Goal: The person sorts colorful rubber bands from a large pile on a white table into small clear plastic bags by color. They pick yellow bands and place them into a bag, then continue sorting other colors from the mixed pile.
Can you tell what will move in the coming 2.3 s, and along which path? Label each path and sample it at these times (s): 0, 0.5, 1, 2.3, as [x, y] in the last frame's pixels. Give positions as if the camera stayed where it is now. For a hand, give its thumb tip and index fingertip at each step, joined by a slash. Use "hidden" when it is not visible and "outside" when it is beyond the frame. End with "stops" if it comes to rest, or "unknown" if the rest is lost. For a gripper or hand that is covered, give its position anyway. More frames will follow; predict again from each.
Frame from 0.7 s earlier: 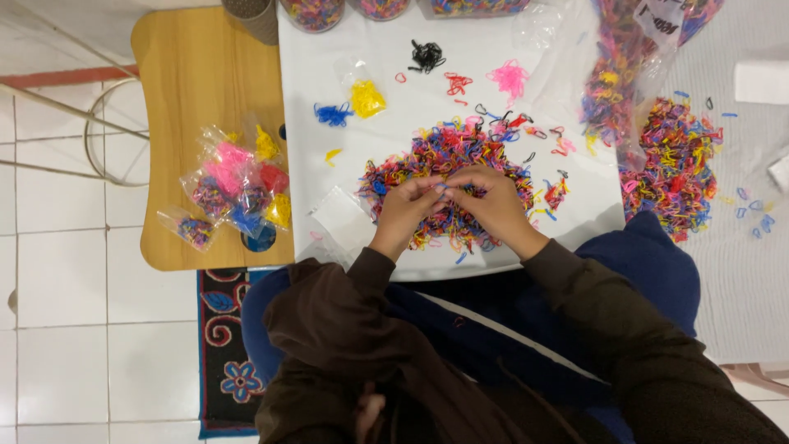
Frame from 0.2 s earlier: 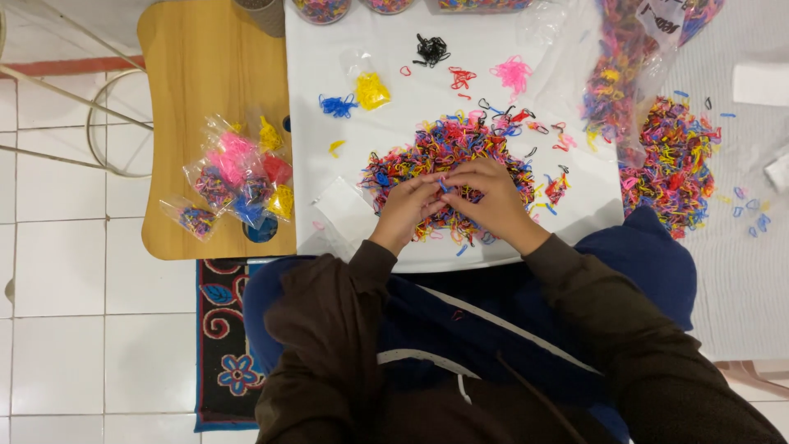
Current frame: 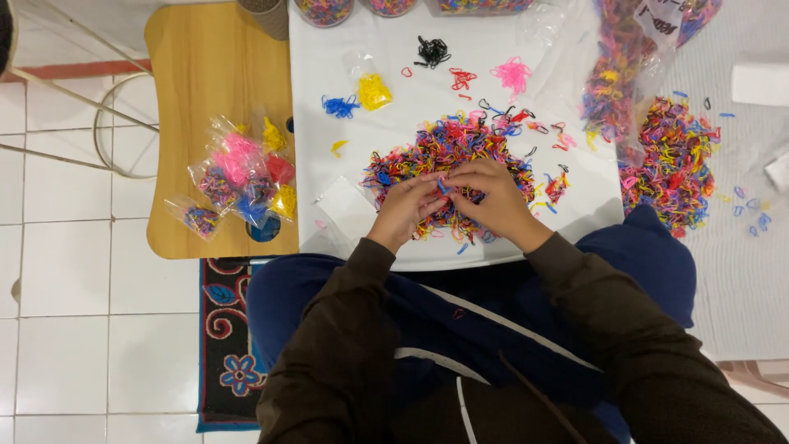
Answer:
left hand: [437, 182]/[441, 172] [440, 188]/[447, 176] [439, 188]/[443, 178] [430, 208]/[433, 195]
right hand: [450, 193]/[444, 184] [455, 192]/[453, 191] [457, 188]/[455, 183] [464, 188]/[462, 182]

